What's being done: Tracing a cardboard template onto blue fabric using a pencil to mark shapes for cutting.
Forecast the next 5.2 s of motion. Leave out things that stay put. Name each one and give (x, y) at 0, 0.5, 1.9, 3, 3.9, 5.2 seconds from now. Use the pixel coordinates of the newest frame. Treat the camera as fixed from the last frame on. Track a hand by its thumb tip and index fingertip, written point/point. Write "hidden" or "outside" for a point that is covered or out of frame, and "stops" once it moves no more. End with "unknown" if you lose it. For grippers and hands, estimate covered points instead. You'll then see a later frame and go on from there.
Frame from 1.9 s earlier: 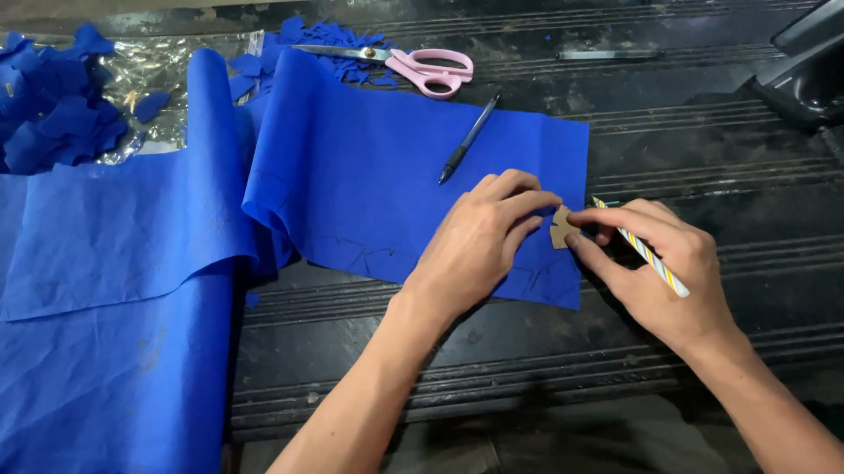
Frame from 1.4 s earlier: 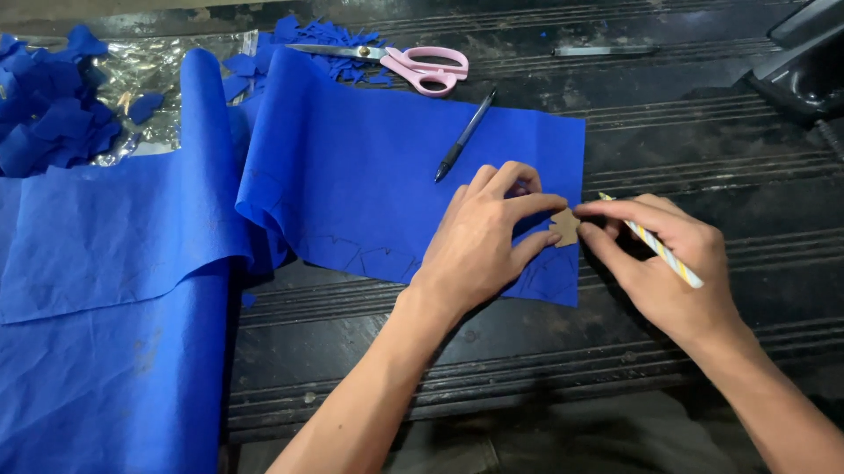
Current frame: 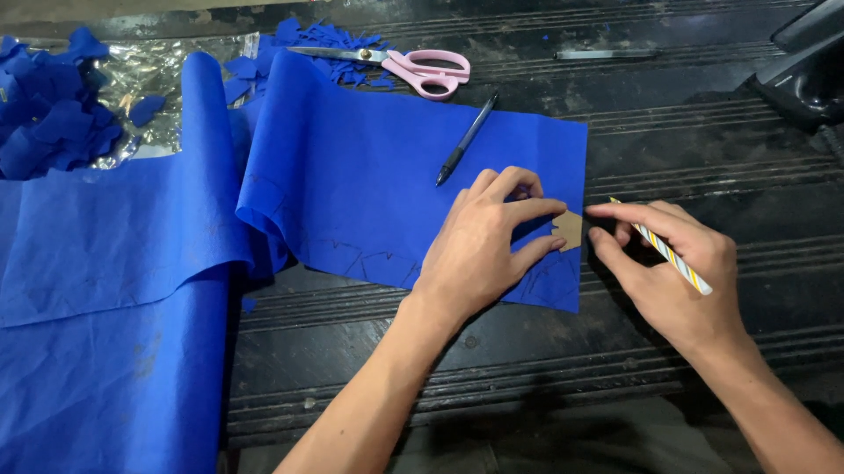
yellow and white striped pencil: (662, 248) (654, 251) (652, 247) (703, 245) (669, 257) (665, 257)
left hand: (561, 241)/(565, 210) (563, 241)/(569, 209) (577, 232)/(570, 218) (570, 239)/(560, 218) stops
right hand: (597, 230)/(589, 210) (584, 238)/(581, 214) (581, 235)/(577, 213) (626, 231)/(627, 225) (590, 257)/(593, 247) (588, 248)/(599, 252)

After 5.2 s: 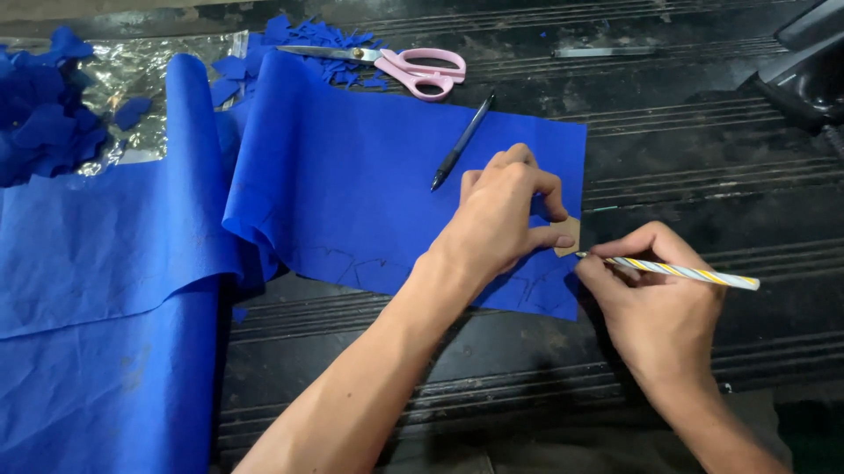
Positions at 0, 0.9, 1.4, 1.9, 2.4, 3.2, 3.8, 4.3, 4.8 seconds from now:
yellow and white striped pencil: (667, 269) (656, 276) (665, 276) (663, 276) (655, 278) (672, 278) (657, 279) (689, 275) (644, 240)
left hand: (569, 247)/(560, 224) (571, 245)/(561, 224) (569, 246)/(560, 225) (571, 246)/(559, 223) (571, 247)/(560, 224) (572, 247)/(559, 224) (570, 245)/(559, 224) (569, 248)/(561, 226) (574, 235)/(559, 243)
right hand: (589, 257)/(600, 262) (578, 264)/(590, 268) (585, 257)/(596, 265) (584, 260)/(596, 267) (578, 264)/(591, 270) (594, 258)/(603, 266) (583, 261)/(597, 275) (613, 252)/(623, 257) (589, 244)/(589, 208)

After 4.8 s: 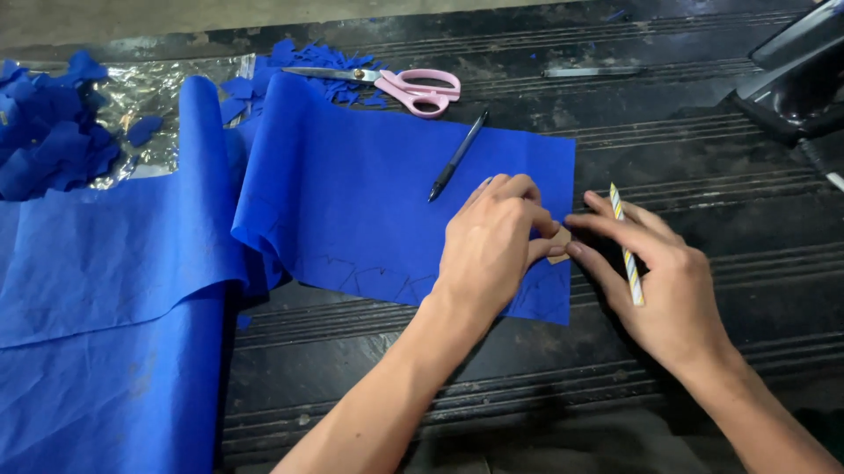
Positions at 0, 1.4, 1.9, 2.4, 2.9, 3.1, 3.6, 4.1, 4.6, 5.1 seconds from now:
yellow and white striped pencil: (626, 245) (631, 253) (661, 213) (638, 228) (639, 228) (644, 234) (643, 230) (633, 235) (655, 236) (647, 235)
left hand: (563, 243)/(549, 250) (561, 255)/(560, 262) (561, 263)/(557, 262) stops
right hand: (576, 250)/(575, 216) (576, 270)/(576, 241) (622, 199)/(607, 213) (578, 239)/(587, 231) (578, 236)/(593, 234) (582, 237)/(602, 244) (581, 235)/(596, 238) (575, 236)/(589, 240) (589, 239)/(616, 251) (585, 237)/(604, 245)

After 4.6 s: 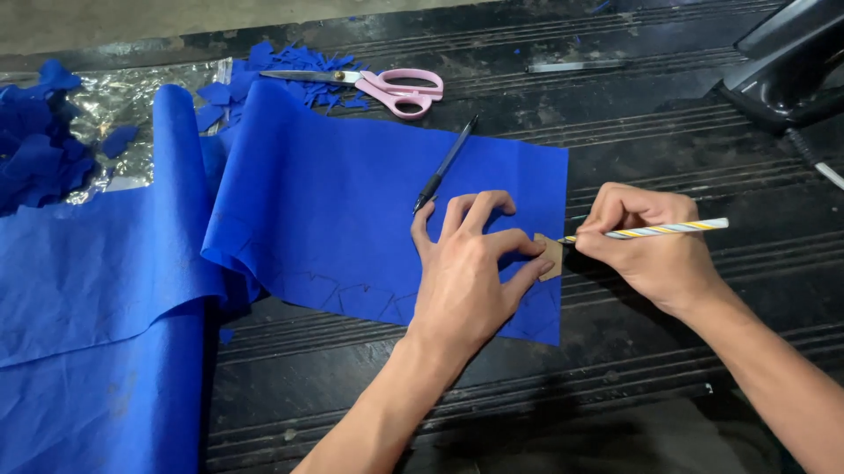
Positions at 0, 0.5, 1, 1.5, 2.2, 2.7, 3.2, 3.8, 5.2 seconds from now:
yellow and white striped pencil: (642, 232) (634, 231) (639, 230) (645, 229) (637, 227) (655, 246) (637, 262) (613, 285) (580, 325)
left hand: (548, 257)/(535, 264) (549, 261)/(536, 265) (551, 254)/(537, 264) (551, 259)/(537, 263) (551, 259)/(538, 264) (547, 256)/(541, 256) (536, 263)/(549, 232) (551, 255)/(558, 228) (546, 258)/(549, 232)
right hand: (577, 236)/(603, 248) (572, 234)/(591, 242) (573, 230)/(594, 242) (576, 238)/(604, 245) (573, 238)/(590, 238) (599, 226)/(580, 218) (553, 273)/(569, 243) (552, 268)/(550, 259) (530, 285)/(551, 303)

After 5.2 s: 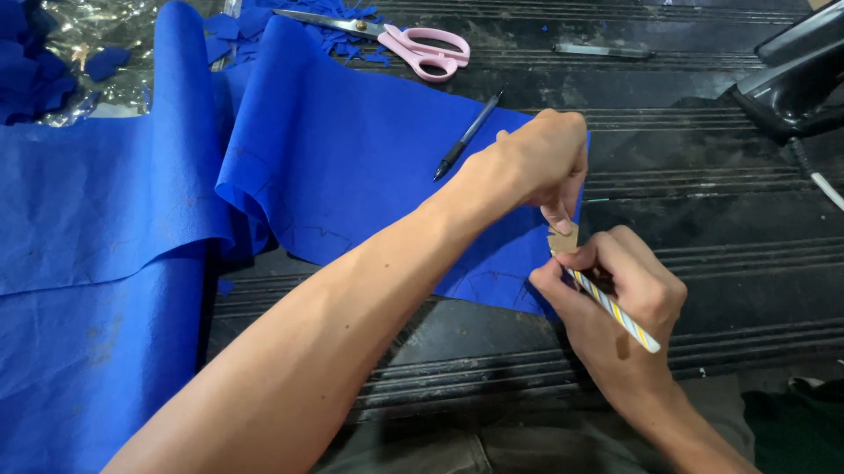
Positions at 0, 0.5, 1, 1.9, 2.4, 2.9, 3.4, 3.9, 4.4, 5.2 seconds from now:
yellow and white striped pencil: (605, 302) (610, 296) (609, 292) (615, 283) (691, 267) (657, 276) (685, 270) (636, 281) (600, 299) (617, 304)
right hand: (555, 259)/(579, 278) (555, 253)/(577, 276) (552, 247)/(572, 270) (557, 237)/(571, 255) (638, 218)/(622, 217) (584, 251)/(593, 235) (632, 232)/(629, 209) (564, 242)/(578, 244) (552, 253)/(564, 266) (562, 259)/(577, 281)

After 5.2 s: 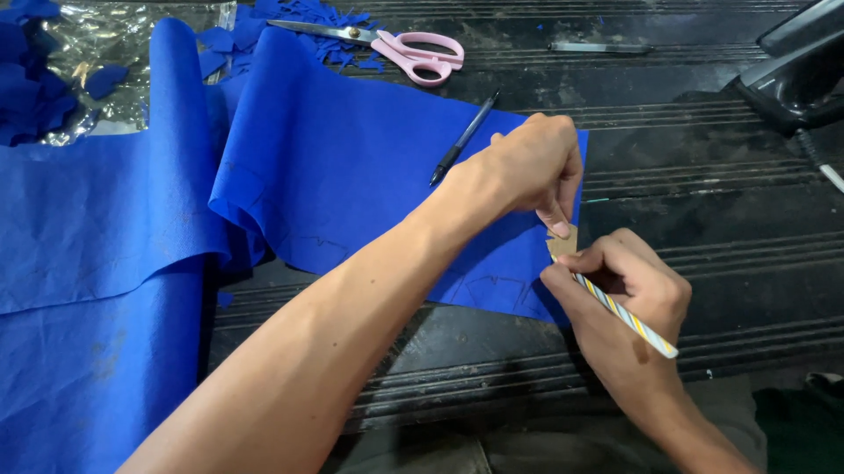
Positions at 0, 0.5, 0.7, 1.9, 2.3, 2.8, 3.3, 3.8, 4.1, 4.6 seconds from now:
yellow and white striped pencil: (615, 307) (668, 280) (632, 246) (679, 272) (631, 292) (621, 294) (623, 290) (651, 303) (709, 262) (650, 236)
right hand: (558, 262)/(574, 285) (626, 221)/(618, 227) (603, 223)/(585, 206) (606, 240)/(602, 239) (565, 255)/(576, 266) (557, 251)/(573, 269) (561, 248)/(572, 262) (579, 261)/(595, 280) (661, 202)/(637, 197) (584, 250)/(587, 228)

